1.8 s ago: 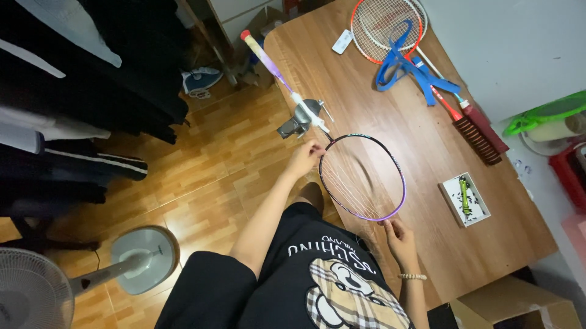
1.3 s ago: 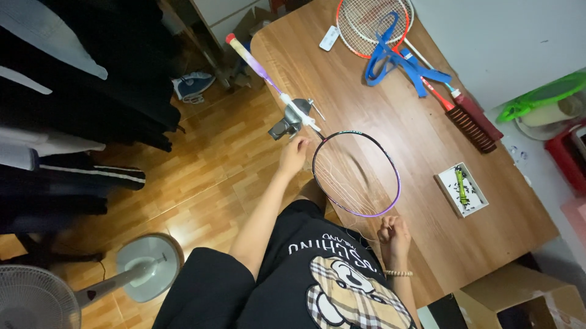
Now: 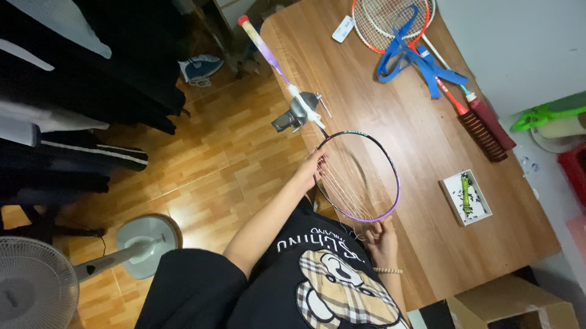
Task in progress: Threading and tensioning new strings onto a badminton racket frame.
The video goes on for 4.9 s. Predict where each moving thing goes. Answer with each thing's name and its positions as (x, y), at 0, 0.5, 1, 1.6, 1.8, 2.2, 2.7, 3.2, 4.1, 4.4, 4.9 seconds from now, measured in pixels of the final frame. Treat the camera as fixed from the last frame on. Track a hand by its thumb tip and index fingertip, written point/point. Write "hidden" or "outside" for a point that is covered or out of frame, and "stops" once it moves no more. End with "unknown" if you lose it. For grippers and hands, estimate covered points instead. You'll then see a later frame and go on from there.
white racket string: (345, 192) (345, 190) (331, 181) (332, 180) (328, 179) (326, 171) (331, 176) (339, 184) (341, 191) (338, 187) (338, 198)
left hand: (322, 149)/(324, 153) (321, 151)/(326, 155) (325, 155)/(327, 159) (322, 151)/(326, 155) (321, 152)/(326, 155) (320, 148)/(325, 148) (315, 139)/(320, 141) (316, 144)/(324, 147) (361, 230)/(366, 238) (353, 224)/(355, 231) (270, 231)/(278, 225)
right hand: (392, 215)/(383, 222) (432, 213)/(415, 215) (333, 170)/(335, 168) (339, 157)/(340, 162) (341, 157)/(343, 163) (348, 151)/(345, 159) (358, 161)/(363, 167) (398, 190)/(391, 188) (336, 244)/(332, 246) (350, 231)/(336, 244) (367, 226)/(359, 231)

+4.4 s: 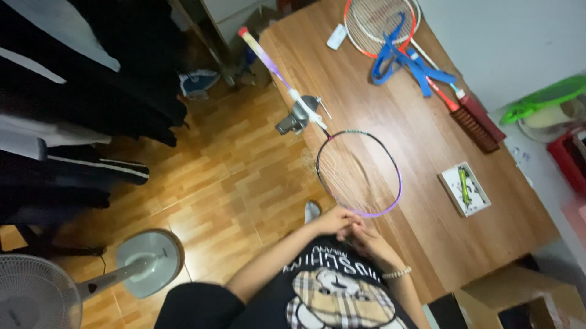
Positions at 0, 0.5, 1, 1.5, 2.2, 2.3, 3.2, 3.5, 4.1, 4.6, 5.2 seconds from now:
purple and black badminton racket: (330, 137) (335, 142) (334, 148) (334, 148) (329, 151) (329, 150) (336, 146) stops
white racket string: (341, 186) (341, 198) (341, 194) (352, 201) (337, 206) (338, 204) (352, 200) (349, 199) (346, 196) (350, 200) (349, 193)
left hand: (358, 221)/(360, 228) (276, 237)/(283, 231) (317, 233)/(314, 225) (359, 250)/(357, 256) (351, 232)/(356, 230) (351, 223)/(362, 231) (326, 248)/(327, 250) (284, 254)/(285, 255) (358, 244)/(364, 236) (263, 244)/(266, 234) (361, 244)/(366, 235)
right hand: (355, 227)/(343, 241) (372, 221)/(364, 228) (382, 273)/(387, 286) (399, 246)/(398, 239) (367, 252)/(363, 258) (375, 253)/(371, 260) (402, 259)/(394, 259) (382, 243)/(370, 242) (345, 269)/(344, 275) (384, 237)/(372, 225) (341, 259)/(343, 265)

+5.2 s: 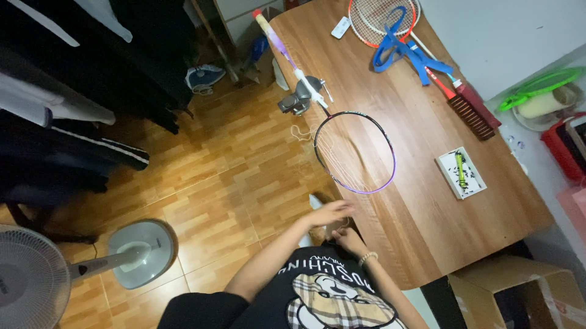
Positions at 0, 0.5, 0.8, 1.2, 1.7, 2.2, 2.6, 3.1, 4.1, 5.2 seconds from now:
purple and black badminton racket: (330, 117) (328, 120) (324, 126) (326, 123) (323, 124) (323, 126) (321, 126) (321, 134) stops
white racket string: (342, 167) (330, 175) (324, 177) (327, 173) (326, 174) (325, 172) (326, 177) (319, 187) (318, 178) (320, 187)
left hand: (351, 211)/(356, 205) (263, 222)/(265, 220) (295, 209)/(296, 205) (328, 192)/(335, 188) (326, 183)/(332, 194) (331, 190)/(334, 196) (348, 203)/(354, 211) (332, 220)/(334, 226) (260, 226)/(253, 231) (335, 232)/(335, 228)
right hand: (332, 232)/(334, 239) (370, 199)/(361, 193) (363, 201)/(353, 199) (339, 229)/(337, 230) (354, 235)/(355, 247) (385, 216)/(376, 224) (364, 230)/(366, 240) (367, 239)/(368, 239) (346, 226)/(343, 235) (342, 216)/(332, 222)

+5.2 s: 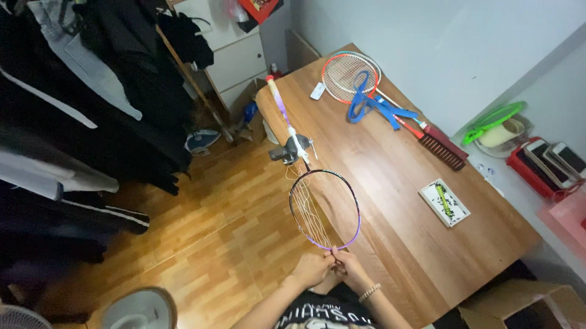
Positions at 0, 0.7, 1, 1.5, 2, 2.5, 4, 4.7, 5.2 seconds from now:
white racket string: (311, 219) (323, 211) (324, 210) (321, 207) (327, 211) (324, 205) stops
left hand: (330, 264)/(329, 260) (329, 232)/(337, 242) (333, 235)/(343, 243) (333, 232)/(346, 240) (298, 294)/(299, 299) (218, 258)/(220, 249) (316, 264)/(321, 262) (320, 243)/(325, 241) (289, 168)/(294, 167)
right hand: (335, 247)/(326, 254) (351, 244)/(345, 247) (355, 245)/(349, 245) (376, 291)/(372, 296) (365, 257)/(359, 261) (331, 264)/(328, 265) (330, 272)/(328, 267) (352, 238)/(345, 248) (352, 239)/(346, 249)

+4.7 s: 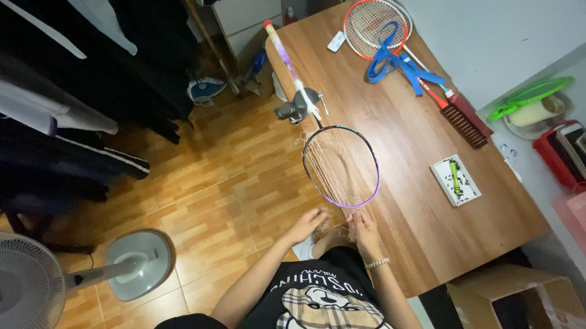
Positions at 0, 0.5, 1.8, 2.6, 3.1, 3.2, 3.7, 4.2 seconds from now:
white racket string: (329, 179) (327, 178) (319, 162) (325, 181) (327, 178) (328, 177) (326, 169) (314, 179)
left hand: (324, 214)/(329, 213) (298, 134)/(303, 133) (204, 127)/(205, 122) (236, 221)/(235, 221) (342, 202)/(343, 212) (342, 203)/(343, 212) (357, 206)/(364, 216) (332, 225)/(331, 234)
right hand: (357, 212)/(349, 221) (357, 213)/(349, 222) (358, 212)/(350, 220) (354, 216)/(349, 213) (359, 218)/(356, 218) (361, 218)/(356, 221) (375, 266)/(366, 268) (345, 211)/(333, 219)

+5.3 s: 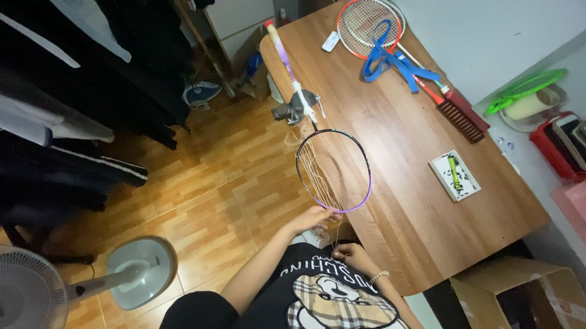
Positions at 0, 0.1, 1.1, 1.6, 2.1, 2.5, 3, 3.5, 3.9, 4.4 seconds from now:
left hand: (330, 206)/(340, 215) (338, 216)/(344, 219) (337, 206)/(344, 210) (322, 241)/(321, 246) (303, 232)/(303, 230) (343, 217)/(345, 226) (306, 239)/(305, 248) (339, 215)/(349, 217) (322, 250)/(320, 255) (339, 213)/(341, 215)
right hand: (335, 255)/(334, 256) (335, 251)/(335, 251) (347, 237)/(336, 228) (345, 230)/(339, 213) (347, 223)/(339, 227) (339, 250)/(336, 255) (343, 216)/(335, 218) (345, 256)/(337, 253) (343, 217)/(335, 219) (346, 237)/(344, 246)

